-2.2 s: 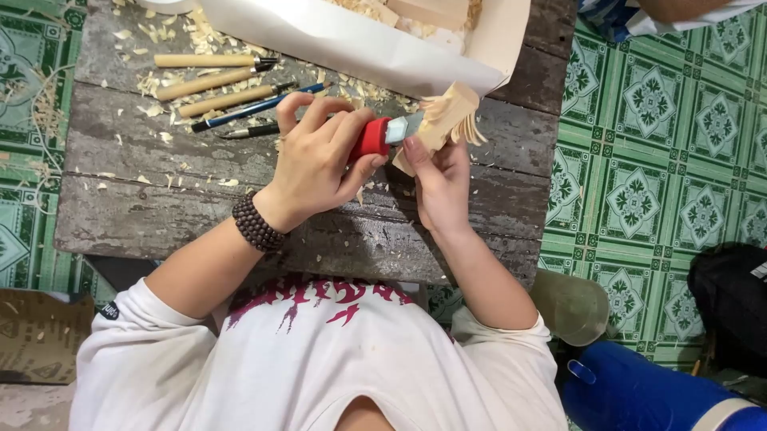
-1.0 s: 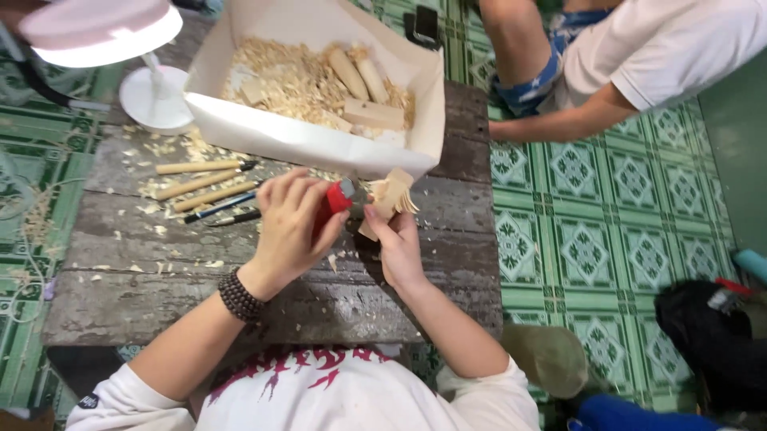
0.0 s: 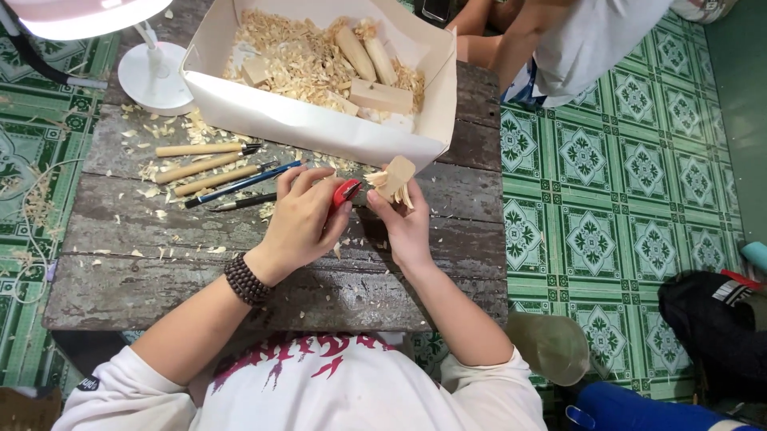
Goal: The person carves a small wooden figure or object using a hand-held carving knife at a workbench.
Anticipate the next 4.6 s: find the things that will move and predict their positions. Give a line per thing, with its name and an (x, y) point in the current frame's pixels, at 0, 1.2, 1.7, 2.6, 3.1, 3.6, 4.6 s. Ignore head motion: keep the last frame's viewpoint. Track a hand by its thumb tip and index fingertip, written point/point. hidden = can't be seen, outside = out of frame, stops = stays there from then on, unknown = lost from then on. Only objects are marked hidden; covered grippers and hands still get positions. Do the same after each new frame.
red utility knife: (344, 194) (341, 152) (344, 152) (337, 156) stops
partly carved wooden block with curled shavings: (394, 181) (381, 182) stops
left hand: (350, 201)/(347, 187) (349, 175)/(326, 143) (350, 175)/(329, 143) (296, 324)/(332, 187) (301, 249)/(282, 185) (334, 272)/(351, 245) (293, 133)/(305, 146)
right hand: (369, 193)/(387, 165) (385, 215)/(403, 162) (371, 214)/(390, 197) (340, 329)/(337, 245) (410, 236)/(348, 188) (380, 202)/(278, 188) (468, 164)/(473, 150)

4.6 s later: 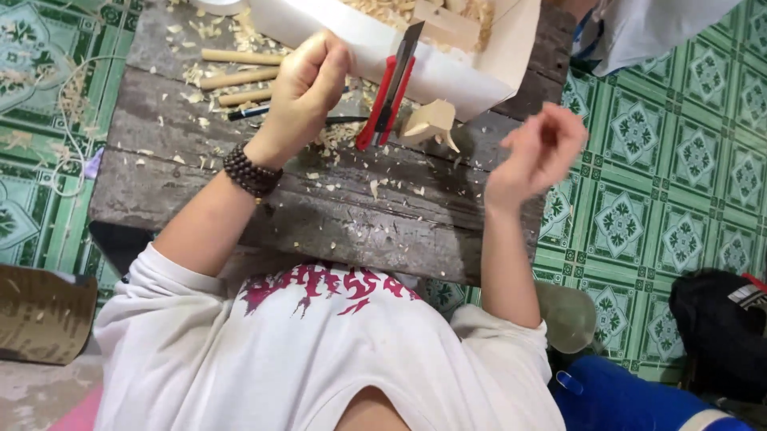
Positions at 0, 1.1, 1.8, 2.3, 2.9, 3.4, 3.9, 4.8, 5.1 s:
red utility knife: (389, 91) (396, 104) (388, 109) (388, 136) (382, 152) (381, 144) (382, 143) (392, 148) (391, 140)
partly carved wooden block with curled shavings: (429, 122) (429, 122) (417, 133) (425, 142) (411, 146) (411, 148) (416, 140) (433, 132) (437, 131)
left hand: (344, 59)/(353, 76) (384, 130)/(387, 93) (379, 131)/(384, 90) (385, 157)/(392, 104) (394, 159)/(395, 144) (385, 155)/(390, 142) (384, 156)/(392, 137) (398, 161)/(389, 132) (404, 157)/(382, 124)
right hand: (527, 128)/(539, 114) (438, 142)/(463, 117) (426, 148)/(441, 137) (427, 147)/(447, 127) (404, 164)/(410, 151) (405, 159)/(418, 138) (408, 148)/(438, 118) (415, 155)/(437, 118) (426, 153)/(455, 109)

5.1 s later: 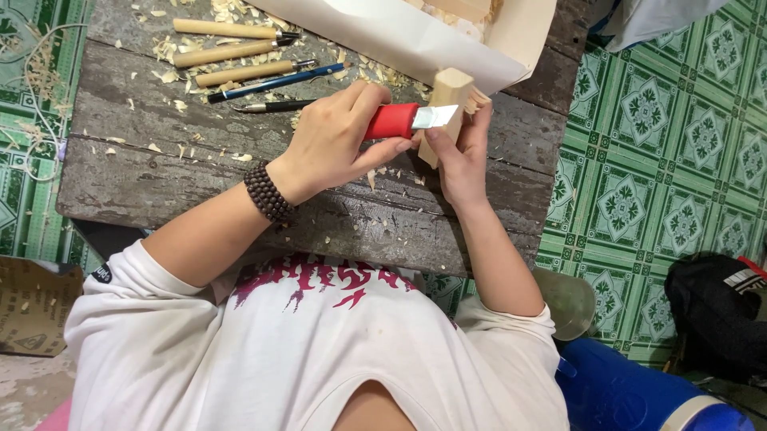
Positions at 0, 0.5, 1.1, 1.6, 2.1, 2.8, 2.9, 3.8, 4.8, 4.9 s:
left hand: (407, 139)/(385, 101) (405, 143)/(381, 113) (406, 141)/(381, 113) (404, 141)/(384, 110) (407, 142)/(385, 114) (409, 139)/(383, 116) stops
right hand: (430, 133)/(464, 85) (422, 141)/(462, 89) (418, 127)/(457, 109) (416, 126)/(429, 122) (418, 124)/(432, 116) (428, 114)/(433, 115) (426, 118)/(435, 112) (416, 130)/(429, 114) (421, 120)/(432, 115) (422, 126)/(434, 112)

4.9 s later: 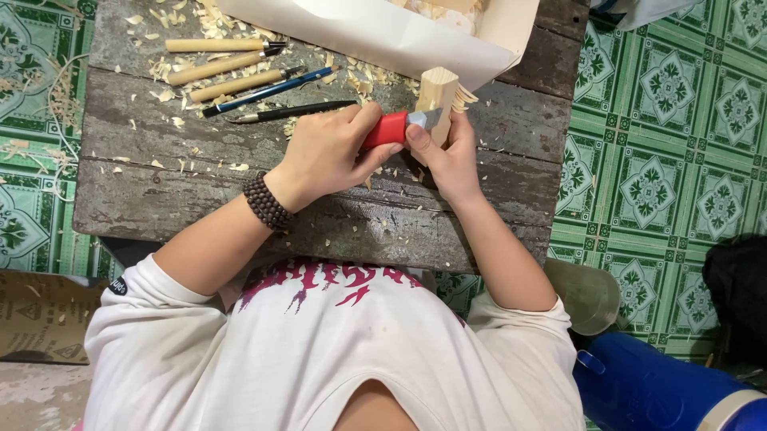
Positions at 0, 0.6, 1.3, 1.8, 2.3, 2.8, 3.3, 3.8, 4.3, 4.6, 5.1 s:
right hand: (413, 125)/(425, 110) (403, 142)/(425, 106) (410, 116)/(425, 117) (416, 106)/(425, 114) (405, 149)/(427, 114) (427, 106)/(428, 114) (416, 113)/(427, 107) (410, 116)/(427, 96) (401, 128)/(419, 101) (404, 125)/(421, 109) (411, 115)/(425, 117)

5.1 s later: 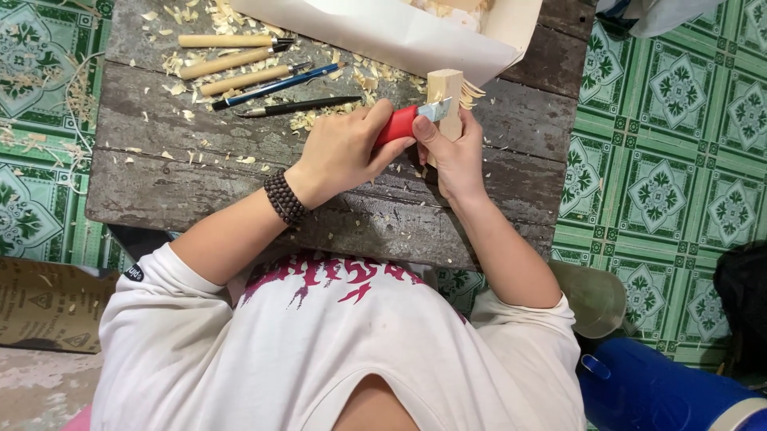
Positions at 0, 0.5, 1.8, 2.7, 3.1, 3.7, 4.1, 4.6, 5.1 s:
red utility knife: (400, 123) (396, 130) (392, 124) (384, 131) (386, 134) (388, 135) (390, 134) (399, 134) (398, 147)
partly carved wooden block with curled shavings: (445, 104) (438, 109) (437, 112) (436, 118) (437, 119) (433, 123) (439, 121) (440, 122) (445, 127)
left hand: (404, 142)/(386, 122) (397, 149)/(386, 127) (396, 144)/(376, 121) (387, 154)/(366, 132) (389, 155)/(369, 133) (389, 155)/(368, 133) (392, 152)/(373, 132) (394, 151)/(379, 126) (395, 161)/(381, 141)
right hand: (417, 116)/(431, 118) (409, 130)/(421, 113) (414, 114)/(420, 126) (398, 144)/(420, 111) (402, 143)/(420, 111) (406, 142)/(416, 117) (414, 136)/(423, 114) (423, 132)/(423, 114) (426, 152)/(421, 120)

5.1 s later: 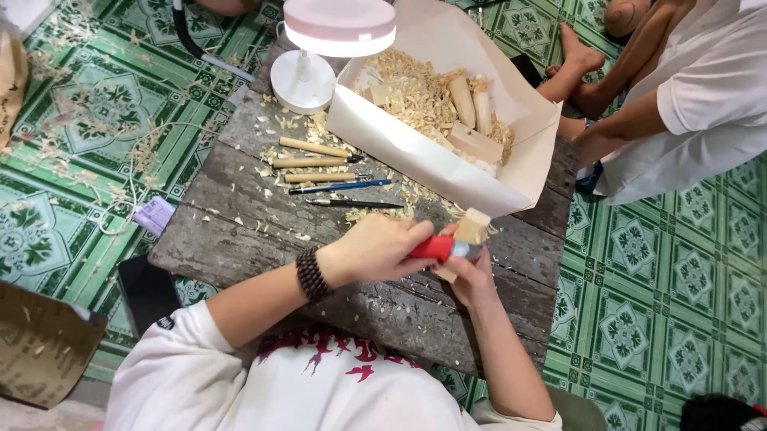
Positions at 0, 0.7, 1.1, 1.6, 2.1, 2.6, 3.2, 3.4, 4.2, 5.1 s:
red utility knife: (434, 248) (217, 147) (310, 163) (373, 154) (358, 186) (353, 189) (372, 173) (373, 172) (376, 170) (382, 169)
partly carved wooden block with curled shavings: (467, 239) (481, 242) (448, 233) (407, 239) (409, 241) (411, 243) (416, 244) (417, 243) (421, 246) (423, 238)
left hand: (430, 258)/(420, 240) (233, 163)/(240, 153) (315, 180)/(323, 157) (381, 170)/(387, 128) (364, 195)/(373, 158) (362, 196)/(369, 158) (369, 186)/(380, 137) (369, 187)/(381, 137) (372, 186)/(385, 133) (380, 184)/(390, 133)
right hand: (451, 255)/(448, 229) (482, 250)/(466, 245) (435, 245)/(427, 235) (388, 258)/(391, 244) (397, 258)/(395, 247) (398, 261)/(395, 250) (402, 264)/(398, 249) (408, 263)/(400, 248) (423, 253)/(402, 250) (427, 245)/(404, 245)

